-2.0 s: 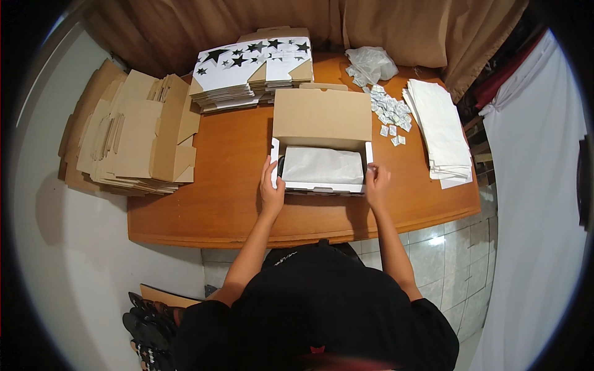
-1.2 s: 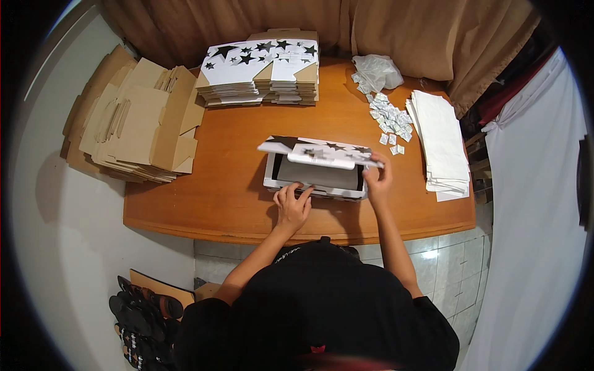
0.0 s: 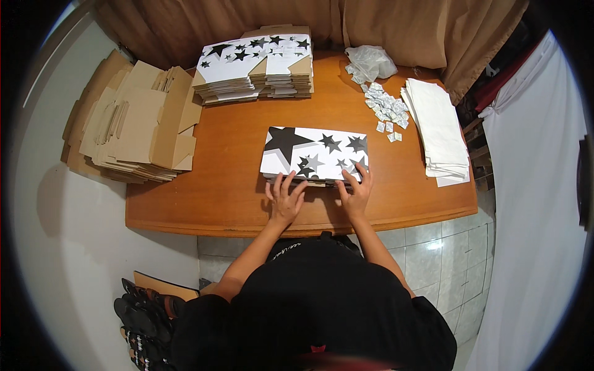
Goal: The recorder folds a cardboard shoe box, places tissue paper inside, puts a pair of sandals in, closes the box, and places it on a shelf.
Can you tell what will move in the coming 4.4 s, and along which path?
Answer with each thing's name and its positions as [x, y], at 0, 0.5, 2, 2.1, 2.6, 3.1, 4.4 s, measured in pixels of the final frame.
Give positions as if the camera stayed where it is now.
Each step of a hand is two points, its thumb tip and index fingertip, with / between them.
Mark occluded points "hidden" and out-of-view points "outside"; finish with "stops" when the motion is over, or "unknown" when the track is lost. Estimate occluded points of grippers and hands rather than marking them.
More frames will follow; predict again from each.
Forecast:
white shoe box with black stars: [316, 156] [318, 154] [318, 153] [318, 153] [317, 154] [312, 156] [94, 180]
left hand: [301, 194]/[304, 181] [294, 178]/[291, 167] [313, 181]/[313, 173] [313, 181]/[313, 173] [315, 179]/[314, 171] [313, 174]/[309, 164] [147, 305]/[83, 240]
right hand: [339, 182]/[345, 173] [342, 179]/[347, 171] [326, 183]/[323, 179] [327, 182]/[324, 179] [322, 177]/[328, 169] [351, 145]/[358, 135] [180, 235]/[156, 181]

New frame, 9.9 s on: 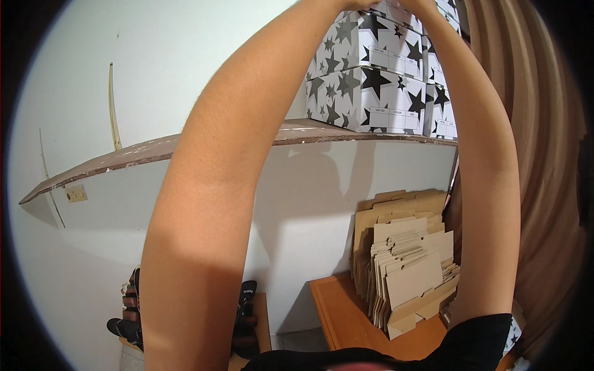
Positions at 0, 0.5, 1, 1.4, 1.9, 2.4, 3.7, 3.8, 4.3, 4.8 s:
white shoe box with black stars: hidden hidden [488, 316] [488, 316] [488, 316] [491, 320] [535, 320] [536, 327] outside outside
right hand: outside outside [482, 145]/[486, 126] [485, 341]/[491, 328] outside outside outside outside unknown

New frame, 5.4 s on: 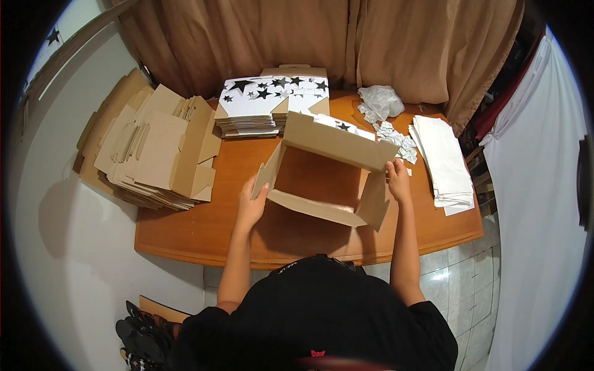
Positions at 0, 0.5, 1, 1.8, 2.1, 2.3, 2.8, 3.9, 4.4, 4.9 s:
white shoe box with black stars: [325, 176] [327, 183] [320, 185] [327, 186] stops
left hand: [267, 184]/[258, 176] [271, 195]/[269, 192] [275, 191]/[273, 180] [282, 206]/[269, 175] [293, 207]/[285, 181] [295, 212]/[285, 182] [296, 214]/[290, 175] [308, 241]/[313, 198] [309, 240]/[313, 189] [310, 227]/[310, 188]
right hand: [388, 161]/[385, 164] [382, 159]/[382, 161] [363, 182]/[367, 176] [378, 180]/[389, 161] [376, 184]/[378, 169] [379, 189]/[375, 171] [374, 206]/[369, 176] [360, 198]/[373, 183] [352, 198]/[373, 173] [349, 193]/[368, 167]

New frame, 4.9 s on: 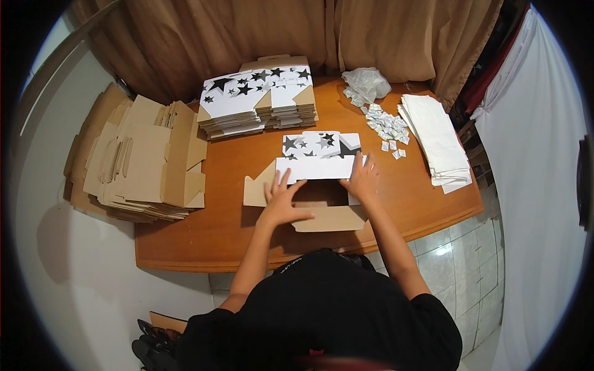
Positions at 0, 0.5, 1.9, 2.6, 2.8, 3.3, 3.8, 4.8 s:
white shoe box with black stars: [320, 183] [320, 182] [325, 183] [320, 180] [318, 181] [320, 178] [307, 154] [335, 172]
left hand: [308, 222]/[303, 182] [282, 187]/[272, 171] [300, 240]/[305, 206] [301, 186]/[284, 168] [300, 187]/[283, 169] [284, 197]/[275, 202] [311, 176]/[258, 167] [309, 203]/[294, 190]
right hand: [344, 181]/[361, 152] [341, 181]/[349, 152] [348, 164]/[356, 151] [345, 180]/[356, 154] [345, 182]/[352, 155] [344, 175]/[339, 155] [355, 170]/[357, 150] [377, 168]/[372, 166]

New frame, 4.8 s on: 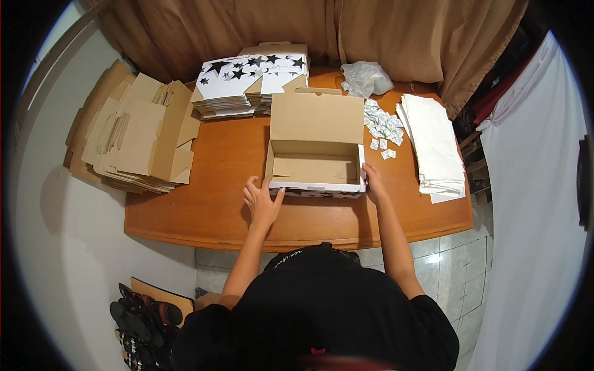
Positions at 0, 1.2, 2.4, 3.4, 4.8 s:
white shoe box with black stars: [316, 164] [315, 167] [369, 152] stops
white tissue paper sheet: [432, 141] [432, 141] [432, 141] [436, 139] [314, 152]
left hand: [283, 191]/[270, 177] [273, 182]/[266, 170] [403, 190]/[405, 175] [413, 173]/[405, 168] [284, 153]/[283, 149]
right hand: [362, 165]/[359, 163] [360, 185]/[360, 178] [417, 176]/[424, 169] [418, 166]/[420, 169] [347, 154]/[349, 146]

